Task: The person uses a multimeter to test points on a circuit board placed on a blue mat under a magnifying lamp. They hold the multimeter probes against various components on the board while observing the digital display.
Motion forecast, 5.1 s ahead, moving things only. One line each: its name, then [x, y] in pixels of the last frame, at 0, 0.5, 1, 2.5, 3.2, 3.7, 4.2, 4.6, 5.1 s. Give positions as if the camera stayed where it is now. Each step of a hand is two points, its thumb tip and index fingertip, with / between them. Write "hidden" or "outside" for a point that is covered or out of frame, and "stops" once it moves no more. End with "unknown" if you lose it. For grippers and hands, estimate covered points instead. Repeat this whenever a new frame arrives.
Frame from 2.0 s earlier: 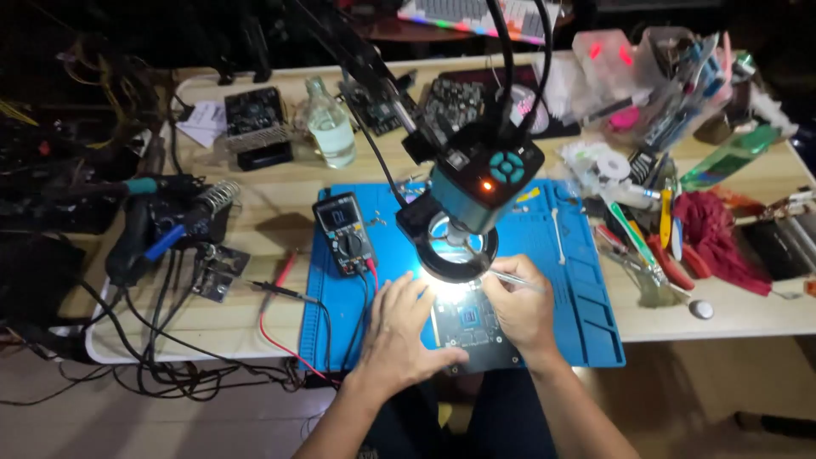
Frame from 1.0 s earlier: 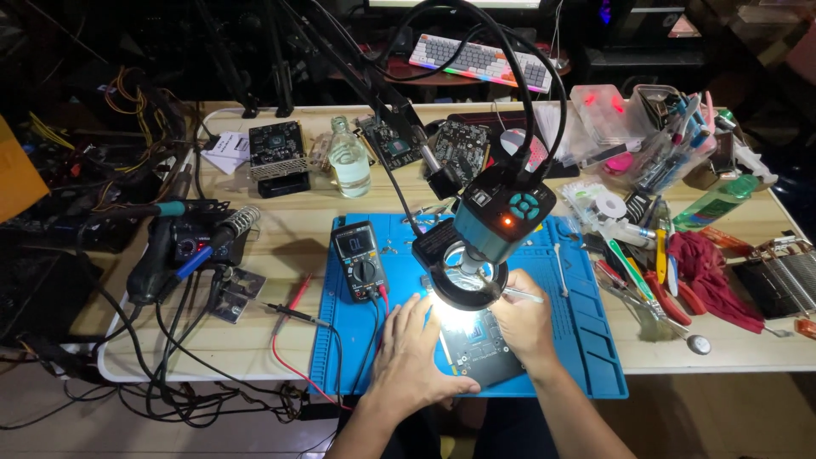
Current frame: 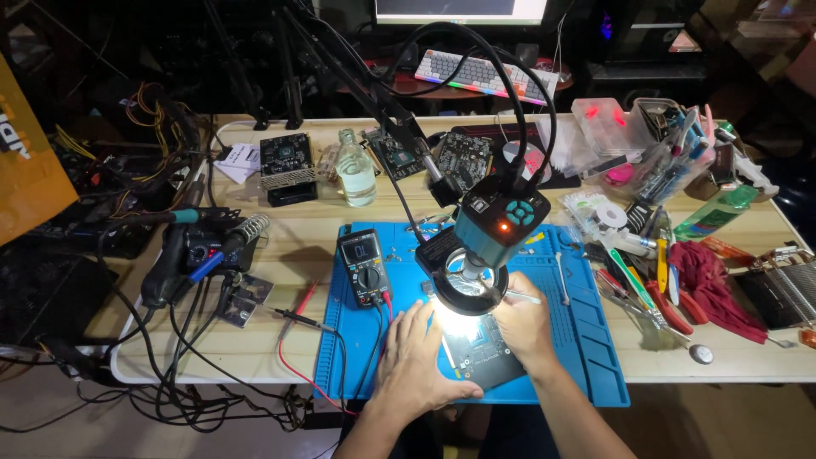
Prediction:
black graphics card circuit board: [478, 348] [476, 346] [477, 345] [453, 338] [453, 340] stops
silver metal tweezers: [514, 296] [512, 291] [512, 297] [477, 340] [478, 344] [479, 345] [479, 345] [478, 345] [469, 349]
right hand: [481, 295]/[487, 294] [479, 291]/[482, 285] [481, 296]/[481, 287] [465, 323]/[465, 326] [464, 326]/[465, 330] [467, 325]/[469, 330] [466, 327]/[468, 330] [465, 329]/[467, 333] [461, 329]/[464, 340]

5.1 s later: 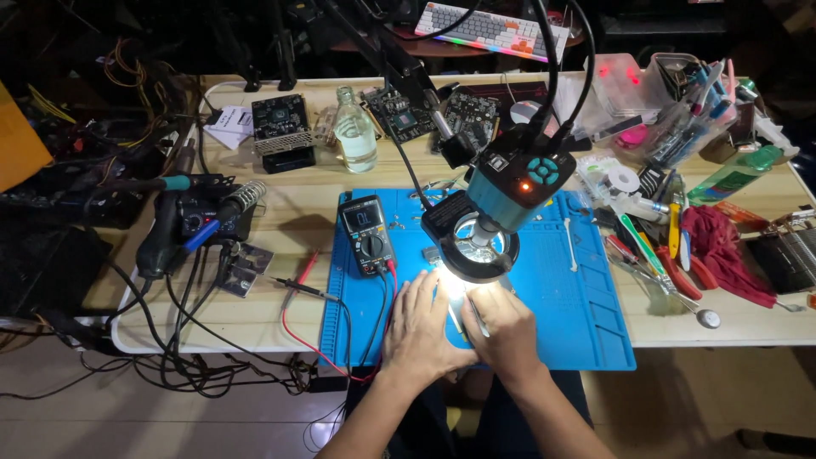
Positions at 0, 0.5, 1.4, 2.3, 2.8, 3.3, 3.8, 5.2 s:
silver metal tweezers: [476, 315] [474, 313] [476, 312] [479, 315] [482, 315] [483, 315] [485, 316] [493, 320]
left hand: [485, 349]/[446, 281] [486, 349]/[445, 278] [483, 348]/[445, 278] [478, 350]/[446, 282] [482, 353]/[449, 286] [484, 355]/[449, 287] [485, 362]/[452, 290] [497, 369]/[457, 295]

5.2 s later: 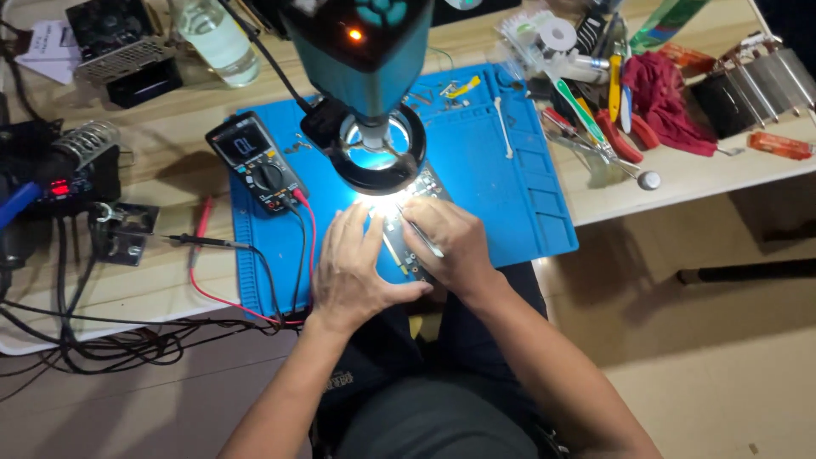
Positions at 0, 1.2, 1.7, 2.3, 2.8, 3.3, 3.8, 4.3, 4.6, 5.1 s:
black graphics card circuit board: [405, 235] [386, 266] [379, 263] [370, 265] [364, 265] [368, 254] stops
silver metal tweezers: [421, 235] [406, 242] [394, 239] [393, 242] [392, 240] [392, 240] [393, 238] [397, 236] stops
left hand: [435, 285]/[380, 215] [432, 293]/[381, 219] [428, 294]/[381, 218] [387, 264]/[377, 222] [379, 259]/[372, 222] [373, 240]/[366, 237] stops
right hand: [401, 221]/[404, 219] [394, 219]/[399, 222] [391, 217]/[387, 216] [389, 219]/[389, 220] [387, 220]/[387, 219] [390, 219]/[389, 220] [392, 218]/[388, 218] [395, 216]/[393, 218] stops

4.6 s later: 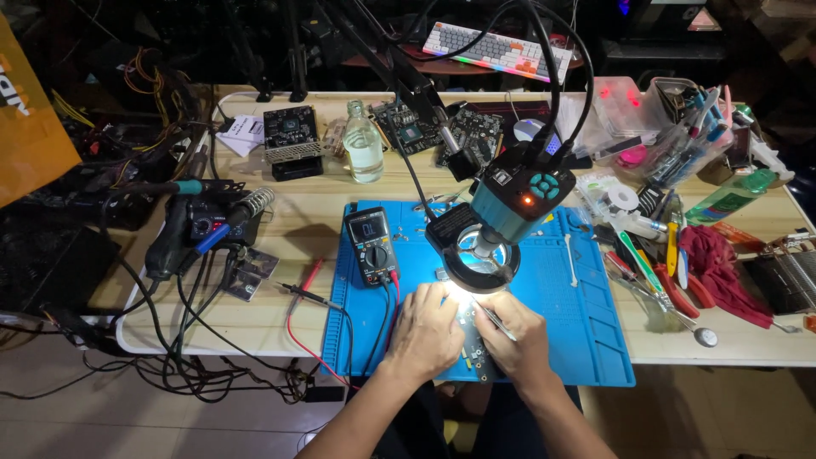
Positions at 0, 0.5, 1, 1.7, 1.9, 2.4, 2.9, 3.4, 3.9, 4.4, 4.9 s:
silver metal tweezers: [497, 323] [498, 321] [499, 320] [520, 306] [530, 300] [550, 286] [553, 297] [552, 288] stops
red multimeter probe: [309, 280] [309, 280] [309, 280] [309, 280] [309, 280] [309, 280] [316, 286] [411, 398] [445, 428] [466, 449] [429, 275]
black multimeter probe: [307, 295] [307, 295] [307, 295] [307, 295] [307, 295] [307, 295] [314, 312] [393, 436] [470, 386] [461, 375] [484, 323]
left hand: [452, 325]/[448, 320] [452, 323]/[447, 320] [453, 320]/[445, 319] [455, 311]/[449, 311] [432, 345]/[414, 364] [353, 345]/[352, 338] [301, 317]/[309, 304] [375, 448]/[394, 419] [422, 448]/[433, 435] [466, 444]/[488, 425] [447, 276]/[440, 269]
right hand: [480, 307]/[474, 305] [481, 307]/[476, 304] [482, 307]/[478, 305] [518, 307]/[518, 296] [578, 289]/[566, 293] [561, 301]/[570, 295] [569, 322]/[580, 307] outside/[404, 442] [482, 416]/[456, 393] [469, 423]/[455, 413] [486, 333]/[479, 310]

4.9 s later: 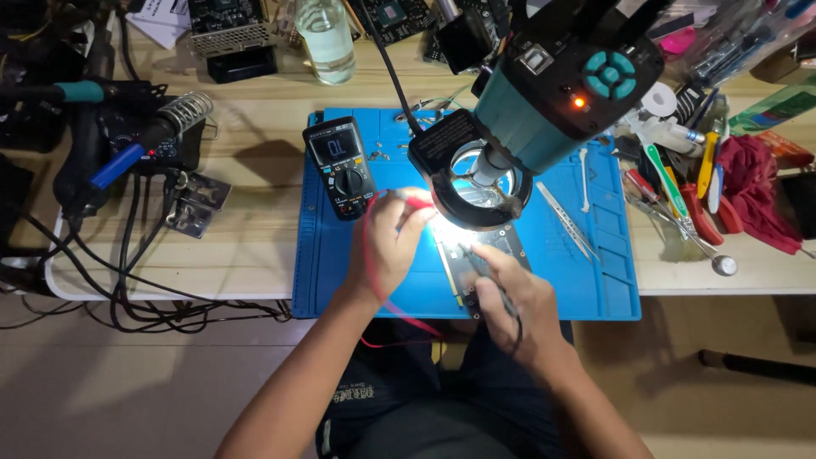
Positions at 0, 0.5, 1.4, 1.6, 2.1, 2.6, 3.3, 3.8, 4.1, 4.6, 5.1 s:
black multimeter probe: [482, 268] [503, 251] [495, 239] [491, 240] [511, 231] [545, 215] [565, 223] [579, 228] [597, 237] [517, 298] [516, 298]
flat black rectangular strip: hidden hidden hidden hidden hidden hidden hidden [560, 199] [577, 210] stops
left hand: [437, 207]/[429, 197] [437, 209]/[430, 196] [440, 208]/[435, 198] [439, 209]/[435, 198] [421, 200]/[427, 201] [423, 201]/[424, 203] [420, 200]/[419, 204] [420, 200]/[418, 205] [420, 200]/[415, 199] [422, 205]/[422, 206] [430, 210]/[427, 197]
right hand: [483, 277]/[475, 249] [483, 236]/[493, 253] [472, 221]/[486, 220] [470, 222]/[484, 223] [490, 213]/[499, 208] [536, 201]/[536, 190] [500, 170]/[500, 155] [559, 204]/[567, 187] [584, 230]/[605, 205] [483, 323]/[502, 270] [494, 285]/[485, 251]

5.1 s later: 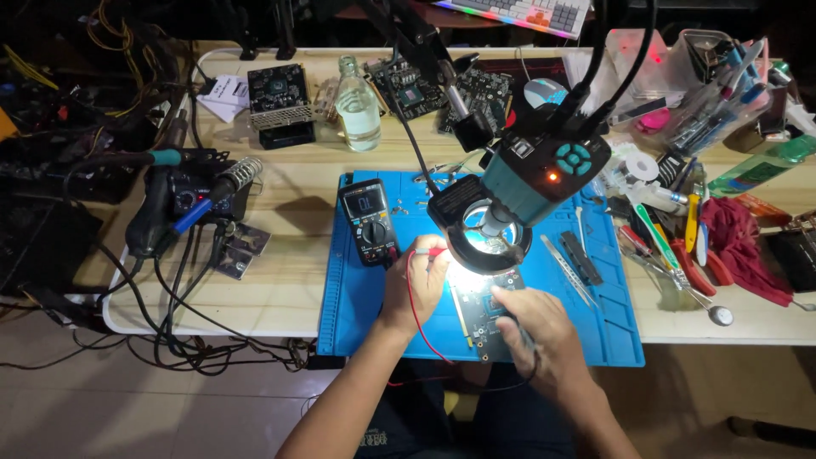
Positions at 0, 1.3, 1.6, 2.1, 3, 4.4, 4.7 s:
black multimeter probe: [523, 334] [507, 279] stops
left hand: [444, 256]/[442, 246] [455, 261]/[450, 253] [453, 260]/[449, 253] [451, 260]/[447, 257] [449, 260]/[447, 257] stops
right hand: [502, 323]/[494, 293] [482, 273]/[492, 279] stops

